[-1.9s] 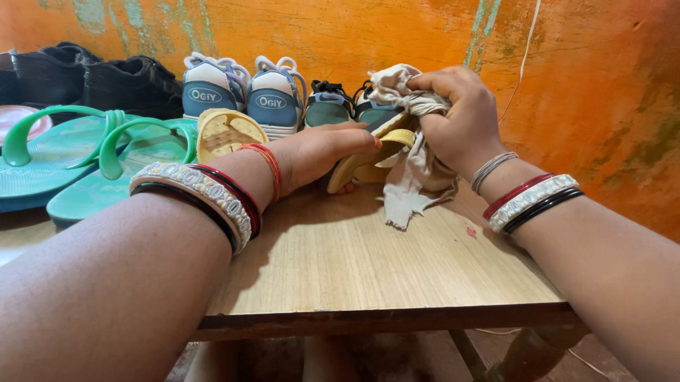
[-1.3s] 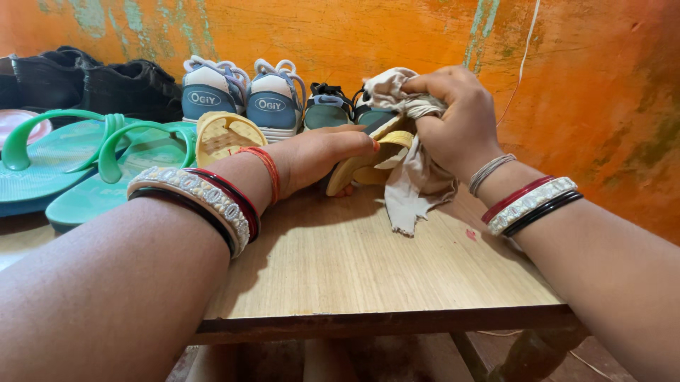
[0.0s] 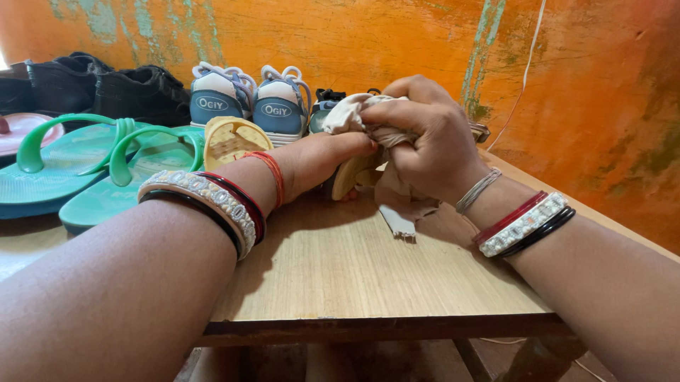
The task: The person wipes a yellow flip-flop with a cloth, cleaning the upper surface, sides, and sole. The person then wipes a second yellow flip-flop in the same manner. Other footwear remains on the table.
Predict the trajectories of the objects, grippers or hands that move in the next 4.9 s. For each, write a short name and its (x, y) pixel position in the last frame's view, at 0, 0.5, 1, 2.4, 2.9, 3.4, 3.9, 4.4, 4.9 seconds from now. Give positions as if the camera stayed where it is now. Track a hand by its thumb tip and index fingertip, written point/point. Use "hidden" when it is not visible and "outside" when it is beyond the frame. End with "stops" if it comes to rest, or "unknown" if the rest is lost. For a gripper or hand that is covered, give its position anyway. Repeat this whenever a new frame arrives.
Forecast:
yellow flip-flop: (356, 172) (360, 170) (374, 164) (381, 160) (372, 161) (367, 142) (380, 132) (370, 120) (383, 117)
off-white cloth rag: (391, 154) (396, 155) (406, 157) (427, 155) (407, 153) (398, 117) (429, 122) (421, 116) (412, 165)
left hand: (382, 140)/(392, 160) (379, 138)/(386, 164) (373, 149)/(382, 159) (378, 153)/(392, 138) (371, 148)/(375, 135) (366, 176)/(369, 96) (363, 175)/(378, 107) (359, 160)/(373, 124) (369, 156)/(379, 126)
right hand: (399, 136)/(378, 119) (404, 131)/(387, 112) (422, 126)/(403, 105) (431, 106)/(425, 93) (419, 105)/(405, 89) (411, 101)/(399, 75) (441, 79)/(445, 55) (425, 70)/(429, 35) (432, 100)/(419, 74)

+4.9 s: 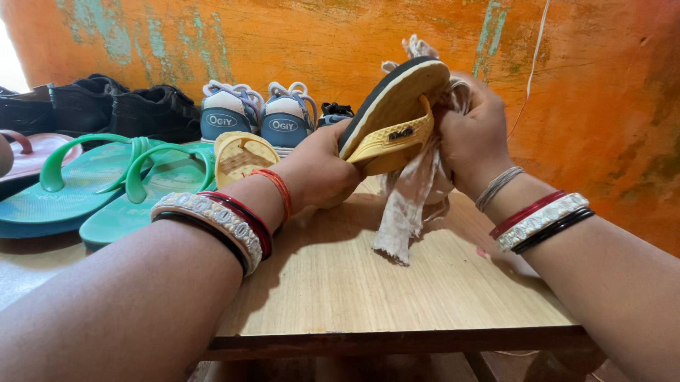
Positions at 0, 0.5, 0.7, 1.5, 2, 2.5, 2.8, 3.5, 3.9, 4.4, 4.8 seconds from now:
yellow flip-flop: (391, 127) (384, 118) (374, 109) (346, 115) (363, 110) (402, 102) (387, 153) (365, 161) (358, 170) (348, 181) (342, 184)
yellow flip-flop: (243, 161) (243, 161) (243, 161) (243, 161) (243, 161) (243, 161) (243, 161) (272, 210) (273, 213) (271, 209) (284, 202)
off-white cloth rag: (421, 175) (408, 204) (407, 202) (372, 152) (432, 182) (418, 215) stops
left hand: (377, 166)/(387, 137) (375, 156)/(378, 133) (374, 148)/(373, 126) (345, 102)/(357, 100) (344, 85)/(363, 96) (393, 139)/(370, 117) (348, 174)/(322, 154) (295, 166)/(283, 146) (303, 172)/(282, 146) (300, 194)/(293, 166) (311, 163)/(292, 140)
right hand: (440, 110)/(426, 85) (408, 147)/(393, 126) (400, 144)/(394, 133) (383, 163)/(370, 123) (412, 155)/(392, 109) (410, 109)/(400, 105) (397, 135)/(403, 125) (393, 143)/(386, 123) (373, 166)/(375, 135) (384, 217)/(354, 182) (369, 222)/(351, 184)

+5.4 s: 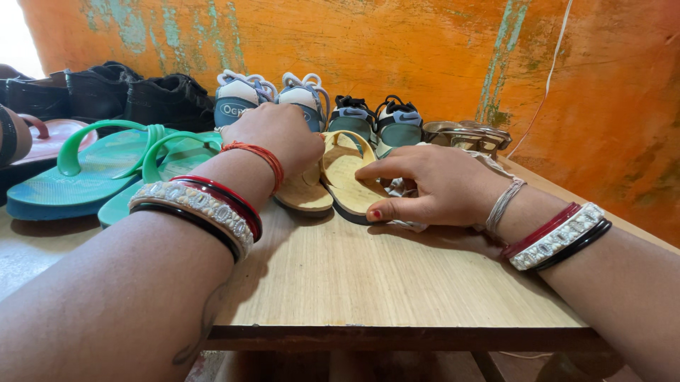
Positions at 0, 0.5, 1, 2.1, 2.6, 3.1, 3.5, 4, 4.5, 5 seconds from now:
yellow flip-flop: (303, 188) (309, 189) (354, 194) (374, 220) (392, 210) (377, 213) (372, 202) (359, 191) (356, 191) (380, 206)
off-white cloth rag: (409, 202) (431, 203) (455, 167) (378, 142) (375, 189) (358, 196) (374, 213) (379, 215) (376, 215) (374, 169)
left hand: (315, 140)/(292, 133) (311, 167)/(308, 152) (366, 176)/(354, 152) (384, 182)/(382, 157) (364, 185)/(356, 166) (357, 181)/(367, 162) (356, 175)/(369, 157) (355, 177)/(369, 162) (353, 176)/(371, 162) (357, 174)/(364, 172)
right hand: (371, 215)/(362, 176) (403, 172)/(415, 157) (458, 93)/(449, 78) (394, 121)/(409, 54) (398, 184)/(377, 163) (378, 187)/(371, 158) (399, 208)/(380, 190) (401, 210)/(385, 195) (395, 204)/(375, 185) (384, 148)/(393, 119)

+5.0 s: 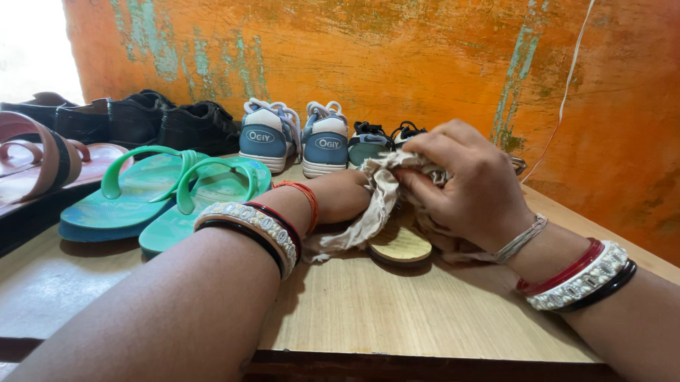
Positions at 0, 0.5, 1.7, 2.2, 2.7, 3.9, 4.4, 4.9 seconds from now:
yellow flip-flop: (396, 231) (392, 230) (376, 232) (376, 230) (376, 232) (376, 224) (383, 226) (366, 233)
off-white cloth rag: (391, 196) (382, 201) (414, 237) (418, 241) (409, 229) (427, 235) (439, 239) (415, 215)
left hand: (372, 198)/(378, 196) (378, 201)/(383, 191) (371, 202)/(383, 183) (369, 202)/(386, 187) (369, 202)/(382, 178) (368, 202)/(386, 185) (373, 204)/(382, 187) (358, 202)/(362, 188)
right hand: (401, 177)/(409, 150) (397, 212)/(378, 183) (433, 233)/(399, 225) (436, 234)/(401, 228) (412, 238)/(388, 211) (427, 230)/(400, 220) (434, 223)/(406, 218) (399, 203)/(388, 186)

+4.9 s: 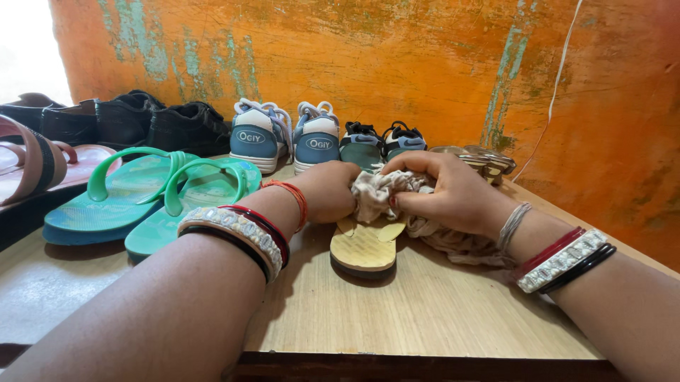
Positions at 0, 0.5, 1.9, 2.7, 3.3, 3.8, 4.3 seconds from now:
off-white cloth rag: (414, 212) (429, 193) (425, 210) (429, 218) (430, 224) (437, 227) (432, 215)
left hand: (357, 200)/(361, 185) (372, 213)/(378, 204) (374, 204)/(374, 196) (364, 202)/(360, 198) stops
right hand: (398, 200)/(387, 184) (423, 175)/(419, 157) (406, 190)/(397, 171) (405, 193)/(390, 175) (397, 195)/(384, 177) (403, 193)/(392, 177) (406, 186)/(398, 173)

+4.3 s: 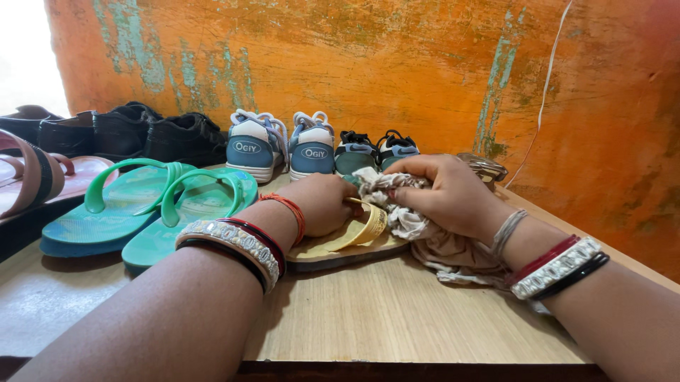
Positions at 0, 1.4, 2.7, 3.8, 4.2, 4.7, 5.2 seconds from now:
off-white cloth rag: (423, 226) (429, 221) (416, 229) (416, 233) (396, 226) stops
left hand: (356, 213)/(357, 207) (357, 212)/(361, 209) (360, 214)/(352, 207) (356, 211)/(358, 206) (355, 216)/(356, 209) (350, 214)/(348, 207) (343, 210)/(340, 204)
right hand: (398, 198)/(389, 185) (410, 196)/(401, 181) (406, 200)/(380, 184) (398, 200)/(382, 187) (389, 205)/(368, 187) (391, 196)/(368, 180) (389, 190)/(365, 173)

